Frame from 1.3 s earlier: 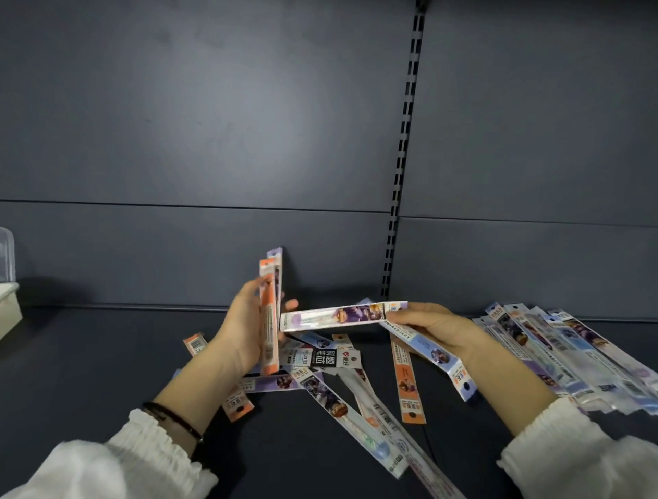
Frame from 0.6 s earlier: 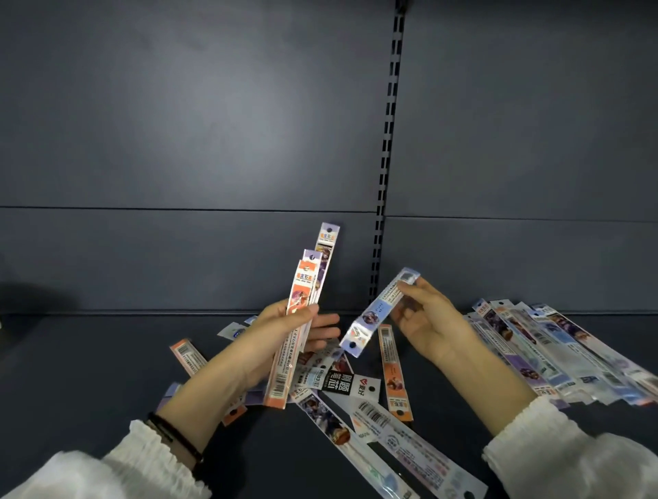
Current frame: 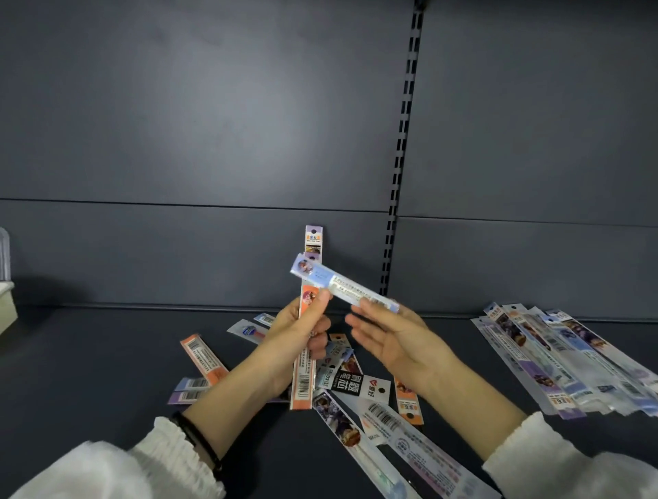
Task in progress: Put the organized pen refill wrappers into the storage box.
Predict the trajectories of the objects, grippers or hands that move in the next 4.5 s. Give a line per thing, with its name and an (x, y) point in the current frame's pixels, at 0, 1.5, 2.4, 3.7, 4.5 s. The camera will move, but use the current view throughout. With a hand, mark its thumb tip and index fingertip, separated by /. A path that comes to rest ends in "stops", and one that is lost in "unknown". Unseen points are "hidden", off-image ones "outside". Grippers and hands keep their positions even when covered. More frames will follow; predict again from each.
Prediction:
bundle of pen refill wrappers: (307, 324) (309, 354) (313, 358) (291, 341) (279, 319)
blue refill wrapper: (343, 286) (316, 349) (307, 356) (288, 346) hidden
orange refill wrapper: (406, 396) hidden (330, 326) (302, 329) (280, 301)
black-label refill wrapper: (345, 383) (345, 383) (345, 383) (350, 332) (292, 282)
left hand: (332, 292)/(340, 301) (334, 304)/(357, 328) (345, 322)/(364, 329) (331, 321)/(331, 321) (303, 286)/(296, 294)
right hand: (359, 305)/(355, 298) (349, 324)/(338, 310) (363, 301)/(354, 280) (366, 321)/(364, 284) (358, 395)/(353, 367)

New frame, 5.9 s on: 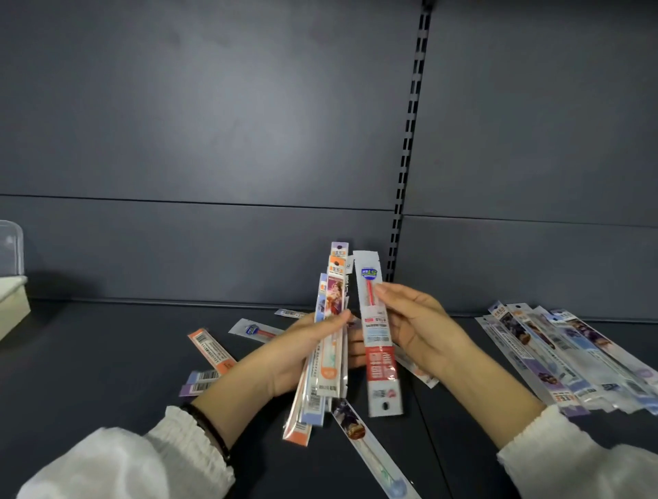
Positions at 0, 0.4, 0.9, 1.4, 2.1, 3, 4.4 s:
bundle of pen refill wrappers: (325, 342) (328, 341) (315, 330) (314, 323) (301, 324) (302, 324) (263, 352)
red-label refill wrapper: (377, 333) (353, 328) (362, 322) (348, 287) (319, 311) hidden hidden
orange illustrated refill wrapper: (409, 363) (409, 363) (409, 363) (405, 357) (402, 351) (318, 317) (258, 349)
blue illustrated refill wrapper: hidden hidden hidden hidden (357, 325) hidden (300, 374)
left hand: (354, 315)/(366, 317) (356, 311)/(371, 314) (338, 297)/(347, 310) (333, 293)/(344, 288) (324, 300)/(325, 292) (323, 297)/(324, 294) (299, 310)/(313, 322)
right hand: (372, 293)/(362, 289) (373, 288)/(370, 293) (394, 290)/(396, 284) (359, 312)/(371, 309) (386, 347)/(393, 346) (331, 322)/(317, 314) (313, 311)/(312, 293)

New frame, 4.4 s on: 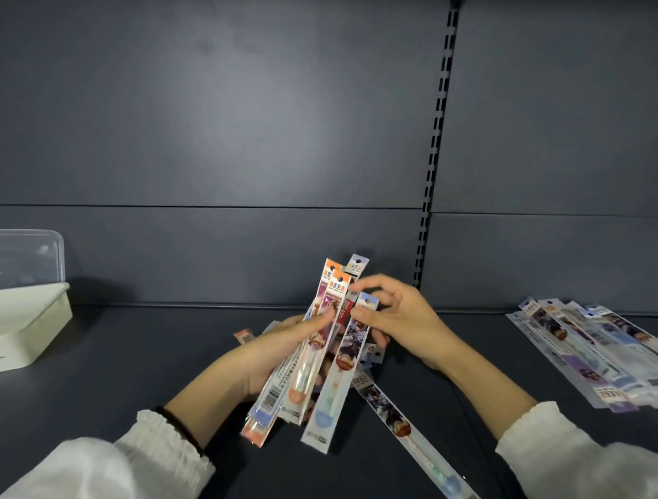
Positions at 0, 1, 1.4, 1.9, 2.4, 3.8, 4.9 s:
bundle of pen refill wrappers: (303, 352) (261, 320) (266, 323) (303, 336) (273, 315) (286, 329) (288, 326)
blue illustrated refill wrapper: (341, 372) (264, 304) (269, 306) (305, 324) hidden hidden hidden
blue illustrated refill wrapper: (413, 437) (413, 437) (398, 359) (357, 311) (288, 298) (301, 313) hidden
blue refill wrapper: hidden (324, 350) (324, 350) (324, 350) (324, 350) (342, 346) (336, 323)
left hand: (338, 310)/(349, 321) (287, 293)/(277, 297) (293, 295)/(281, 300) (331, 308)/(341, 309) (295, 287)/(299, 287) (309, 305)/(313, 306) (304, 283)/(321, 300)
right hand: (351, 310)/(348, 293) (347, 352)/(364, 333) (368, 355)/(366, 342) (362, 294)/(366, 295) (347, 344)/(343, 337) (355, 328)/(357, 305) (346, 238)/(351, 223)

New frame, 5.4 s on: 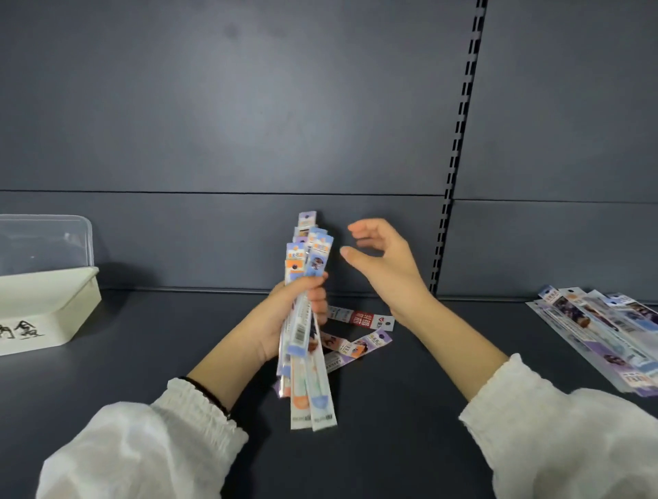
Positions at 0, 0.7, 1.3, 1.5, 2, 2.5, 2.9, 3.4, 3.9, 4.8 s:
bundle of pen refill wrappers: (305, 322) (267, 307) (289, 322) (307, 329) (336, 337) (293, 319) (310, 336) (316, 351) (297, 324) (325, 329)
blue refill wrapper: (309, 293) (267, 277) (288, 293) (310, 298) (343, 300) hidden hidden hidden hidden hidden
orange refill wrapper: (337, 344) (323, 322) (384, 274) (384, 297) (332, 315) (289, 304) (314, 328) hidden hidden hidden
purple illustrated refill wrapper: (337, 359) (337, 359) (337, 359) (337, 359) (337, 359) (354, 341) (369, 269) (344, 305) (304, 279) (319, 294)
red-label refill wrapper: (342, 316) (342, 316) (342, 316) (342, 316) (342, 316) (342, 316) (342, 316) (342, 316) (347, 302) (347, 284)
left hand: (329, 278)/(320, 280) (280, 259)/(274, 267) (303, 277)/(307, 274) (325, 280)/(330, 275) (361, 278)/(367, 284) (315, 275)/(310, 276) (340, 291)/(344, 290) (362, 321)/(363, 313) (327, 272)/(324, 277) (342, 269)/(364, 272)
right hand: (343, 250)/(347, 231) (347, 341)/(348, 328) (413, 247)/(416, 250) (406, 243)/(404, 246) (368, 263)/(365, 270) (369, 343)/(369, 330) (390, 285)/(390, 277) (369, 278)/(367, 258) (374, 307)/(378, 304) (336, 234)/(339, 228)

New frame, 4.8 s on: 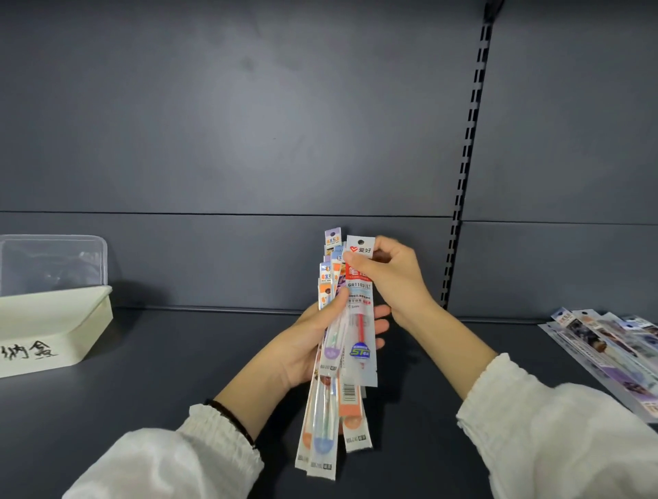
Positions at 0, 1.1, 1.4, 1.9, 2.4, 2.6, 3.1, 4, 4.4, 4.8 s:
bundle of pen refill wrappers: (335, 352) (365, 305) (371, 315) (408, 328) (584, 345) (609, 356) (603, 365) outside outside outside
pile of pen refill wrappers: (609, 357) (609, 357) (609, 357) (609, 357) (609, 357) (609, 357) (609, 357) (650, 376) outside hidden
red-label refill wrapper: (360, 311) (384, 313) (387, 329) (429, 338) (639, 354) outside (656, 372) outside outside outside
left hand: (353, 292)/(374, 294) (395, 326)/(398, 324) (401, 353)/(400, 342) (433, 319)/(417, 299) (622, 338)/(614, 320) (624, 343)/(610, 327) (616, 301)/(546, 307) (645, 328)/(643, 308) outside/(649, 319) outside/(631, 295)
right hand: (346, 256)/(349, 250) (351, 249)/(353, 223) (362, 260)/(357, 245) (419, 278)/(410, 265) (573, 294)/(569, 280) (626, 291)/(624, 268) outside (635, 305)/(624, 311) (640, 323)/(617, 325) outside/(639, 280)

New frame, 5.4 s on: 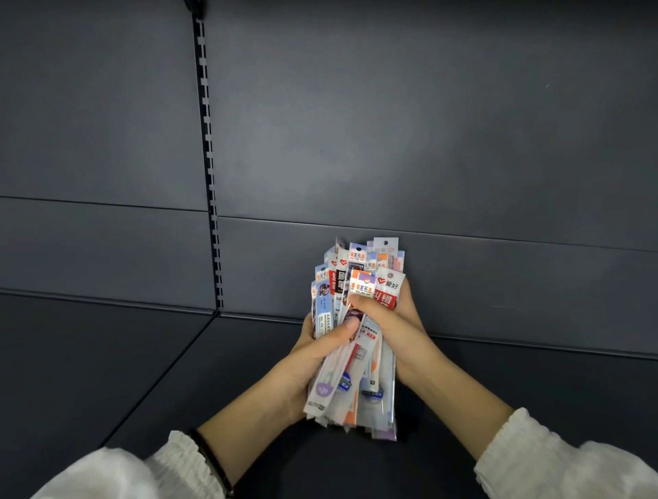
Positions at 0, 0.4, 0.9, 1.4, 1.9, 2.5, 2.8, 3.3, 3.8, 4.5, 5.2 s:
bundle of pen refill wrappers: (356, 340) (356, 331) (356, 308) (338, 307) (302, 297) (302, 294) (299, 297) (305, 297) (320, 304) (314, 307) (292, 302)
red-label refill wrapper: hidden (419, 298) (419, 298) (419, 298) (419, 298) (389, 273) (400, 272) (357, 295) (363, 304) (337, 304) (318, 303)
purple illustrated refill wrapper: hidden hidden hidden hidden (343, 286) (366, 285) (379, 312) (328, 336) (337, 329) (355, 355) (322, 277)
left hand: (363, 325)/(350, 309) (377, 360)/(350, 292) (378, 352)/(347, 272) (363, 339)/(332, 278) (331, 317)/(293, 270) (334, 321)/(304, 277) (324, 320)/(293, 274) (335, 319)/(307, 269) (344, 329)/(313, 274) (337, 331)/(310, 279) (317, 312)/(278, 276)
right hand: (349, 299)/(368, 267) (348, 294)/(370, 254) (355, 264)/(386, 226) (371, 247)/(361, 227) (378, 276)/(378, 284) (385, 261)/(385, 253) (397, 253)/(394, 244) (349, 280)/(343, 263) (345, 282)/(355, 269) (346, 277)/(338, 295) (352, 293)/(358, 295)

